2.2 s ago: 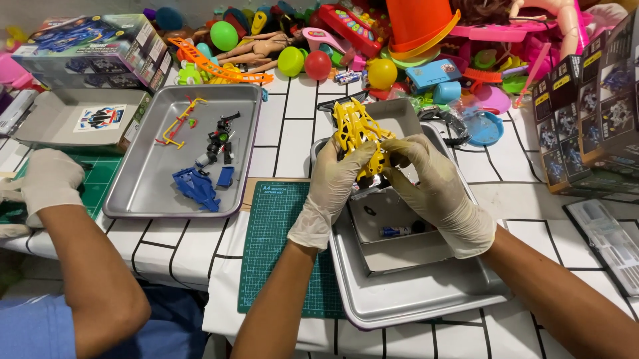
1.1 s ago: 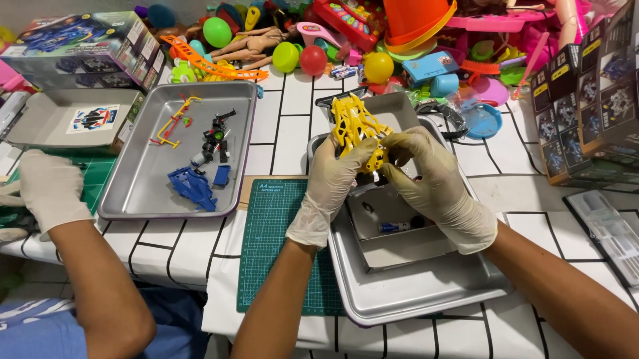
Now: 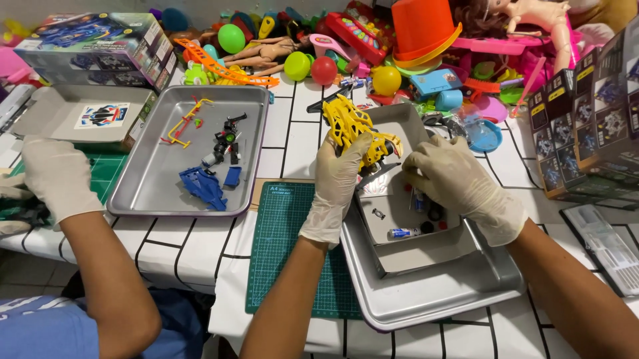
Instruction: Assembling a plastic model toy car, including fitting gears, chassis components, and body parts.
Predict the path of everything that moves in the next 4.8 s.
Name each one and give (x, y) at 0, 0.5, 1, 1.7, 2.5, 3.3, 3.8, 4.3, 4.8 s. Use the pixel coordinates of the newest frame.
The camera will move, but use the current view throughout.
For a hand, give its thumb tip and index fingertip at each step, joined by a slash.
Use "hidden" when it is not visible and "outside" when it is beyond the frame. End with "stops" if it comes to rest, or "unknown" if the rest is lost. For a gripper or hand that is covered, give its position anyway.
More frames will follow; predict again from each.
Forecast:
yellow rear wing piece: (390, 146) (385, 146) (422, 129) (394, 148) (389, 155) (390, 154) (390, 152) (393, 146) (397, 147)
left hand: (369, 134)/(354, 127) (371, 134)/(355, 125) (371, 132)/(344, 120) (373, 138)/(346, 126) (382, 139)/(356, 124) (387, 141)/(357, 126) (384, 141)/(355, 130) (396, 146)/(363, 121) (398, 144)/(359, 116)
right hand: (407, 178)/(413, 171) (405, 153)/(397, 133) (411, 144)/(410, 119) (392, 163)/(396, 150) (391, 156)/(393, 141) (389, 154)/(392, 142) (389, 156)/(391, 147) (392, 150)/(393, 136) (395, 137)/(401, 128)

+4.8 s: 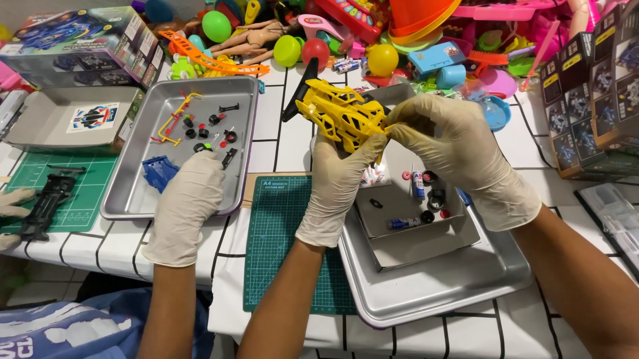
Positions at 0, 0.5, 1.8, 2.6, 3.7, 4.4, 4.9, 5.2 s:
yellow toy car with black chassis: (340, 115) (334, 122) (340, 129) (343, 130) (316, 122) (336, 126) stops
yellow rear wing piece: (385, 137) (391, 128) (393, 122) (391, 122) (385, 136) hidden hidden hidden
small black body clip: (376, 203) (376, 203) (376, 203) (376, 203) (386, 179) (384, 137) (386, 134) (387, 130)
left hand: (389, 132)/(348, 103) (387, 141)/(340, 106) (371, 127)/(343, 110) (358, 123)/(345, 102) (325, 115)/(314, 112) (350, 128)/(346, 118) (355, 133)/(350, 120) (357, 128)/(354, 116)
right hand: (385, 124)/(390, 115) (385, 143)/(391, 123) (378, 135)/(382, 129) (382, 133)/(386, 118) (393, 188)/(377, 173) (386, 137)/(389, 126) (387, 129)/(394, 128) (391, 129)/(397, 127)

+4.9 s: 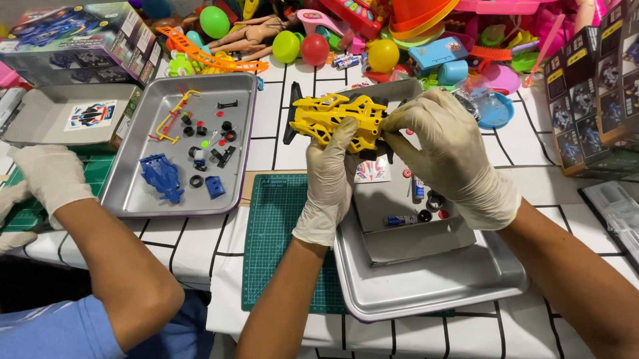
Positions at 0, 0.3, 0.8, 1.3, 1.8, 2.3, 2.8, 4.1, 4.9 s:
small black body clip: (383, 130) (384, 126) (381, 125) (385, 122) (384, 121) (388, 114) (391, 113) (385, 122) (381, 123)
left hand: (353, 129)/(348, 116) (354, 123)/(351, 112) (359, 122)/(355, 111) (359, 125)/(347, 108) (354, 125)/(343, 109) (358, 127)/(342, 101) (357, 133)/(342, 109) (345, 126)/(332, 110) (342, 126)/(334, 116)
right hand: (384, 125)/(391, 124) (388, 124)/(394, 123) (385, 120)/(391, 118) (389, 118)/(393, 116) (382, 116)/(393, 113) (393, 111)/(398, 110) (390, 115)/(398, 108) (378, 132)/(390, 101) (375, 128)/(384, 109)

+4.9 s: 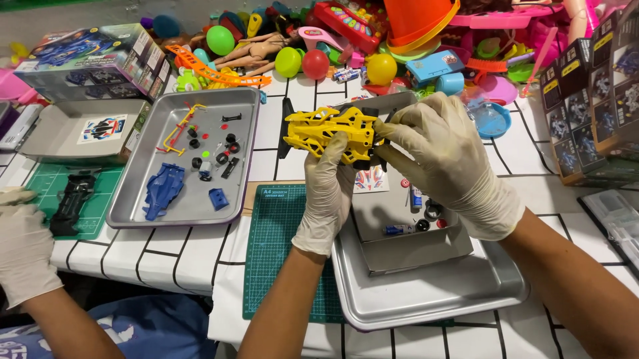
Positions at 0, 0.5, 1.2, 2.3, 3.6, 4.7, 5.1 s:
yellow toy car with black chassis: (330, 134) (309, 129) (321, 128) (338, 132) (346, 137) stops
yellow rear wing piece: hidden (386, 148) (400, 127) (394, 122) (396, 136) (386, 138) (386, 138)
left hand: (342, 138)/(335, 128) (322, 126)/(313, 120) (342, 127)/(324, 119) (359, 134)/(340, 118) (332, 138)/(353, 118) (337, 139)/(359, 114) (387, 146)/(342, 119)
right hand: (374, 140)/(382, 122) (394, 157)/(388, 139) (398, 147)/(389, 107) (383, 142)/(391, 121) (392, 140)/(394, 128) (375, 137)/(381, 118) (383, 137)/(385, 117)

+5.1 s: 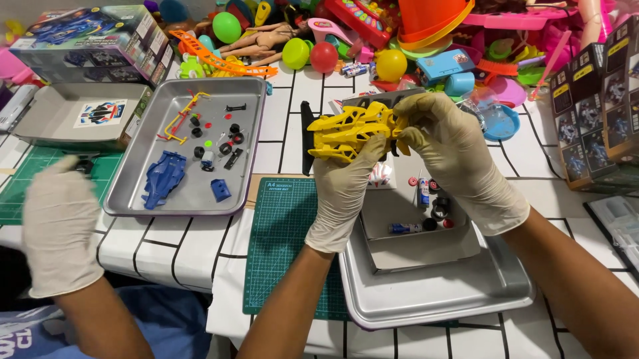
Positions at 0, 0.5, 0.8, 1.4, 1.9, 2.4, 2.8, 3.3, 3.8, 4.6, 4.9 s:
yellow toy car with black chassis: (351, 132) (348, 131) (347, 132) (350, 133) (347, 138) (342, 142) (345, 139) (347, 138) (349, 134) (344, 122) (343, 122)
yellow rear wing piece: (399, 134) (399, 128) (397, 125) (399, 122) (396, 126) (387, 131) (394, 133) (395, 134) (388, 148) (383, 134) (385, 134)
left hand: (398, 142)/(352, 114) (380, 134)/(349, 117) (377, 136)/(332, 110) (399, 133)/(357, 118) (390, 136)/(347, 111) (367, 140)/(340, 116) (375, 135)/(337, 112) (375, 137)/(345, 116) (362, 130)/(343, 115) (364, 122)/(347, 108) (373, 125)/(353, 108)
right hand: (396, 132)/(400, 112) (394, 131)/(400, 97) (398, 124)/(401, 122) (395, 122)/(400, 153) (389, 126)/(406, 160) (384, 130)/(392, 163) (394, 117)/(401, 155) (385, 123)/(397, 158) (415, 107)/(406, 106) (390, 136)/(398, 125) (391, 137)/(401, 122)

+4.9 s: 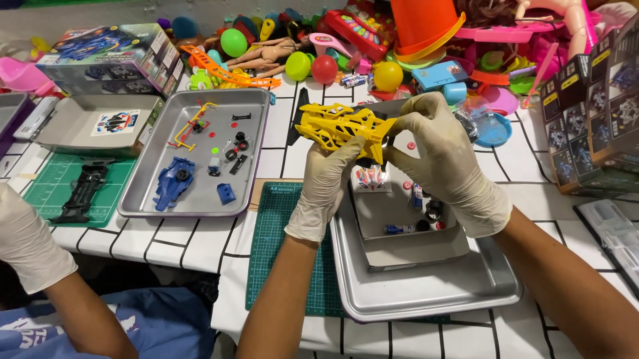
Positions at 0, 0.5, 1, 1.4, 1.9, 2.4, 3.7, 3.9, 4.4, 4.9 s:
yellow toy car with black chassis: (339, 130) (332, 123) (339, 127) (347, 129) (341, 125) (348, 131) (365, 151) (365, 151) (363, 150) (369, 147)
yellow rear wing piece: (378, 141) (362, 146) (366, 157) (369, 166) (364, 161) (365, 172) (375, 197) (373, 196) (372, 194) (382, 189)
black toy tire: (429, 188) (429, 188) (427, 184) (430, 169) hidden hidden (416, 160) stops
thin metal axle: (410, 196) (410, 196) (410, 196) (410, 196) (403, 187) (395, 179) (406, 105) (406, 103) (405, 107) (400, 111)
left hand: (367, 132)/(350, 117) (352, 127)/(334, 116) (328, 125)/(339, 115) (341, 138)/(346, 123) (343, 135)/(341, 118) (348, 139)/(351, 123) (350, 162)/(357, 155) (352, 160)/(351, 144) (354, 153)/(364, 132) (371, 154)/(377, 138)
right hand: (384, 143)/(392, 130) (423, 158)/(420, 151) (432, 198)/(427, 180) (438, 178)/(434, 163) (415, 204)/(409, 192) (410, 188)/(409, 185) (420, 103)/(424, 93) (417, 103)/(422, 93) (415, 105)/(420, 96) (415, 102)/(416, 104)

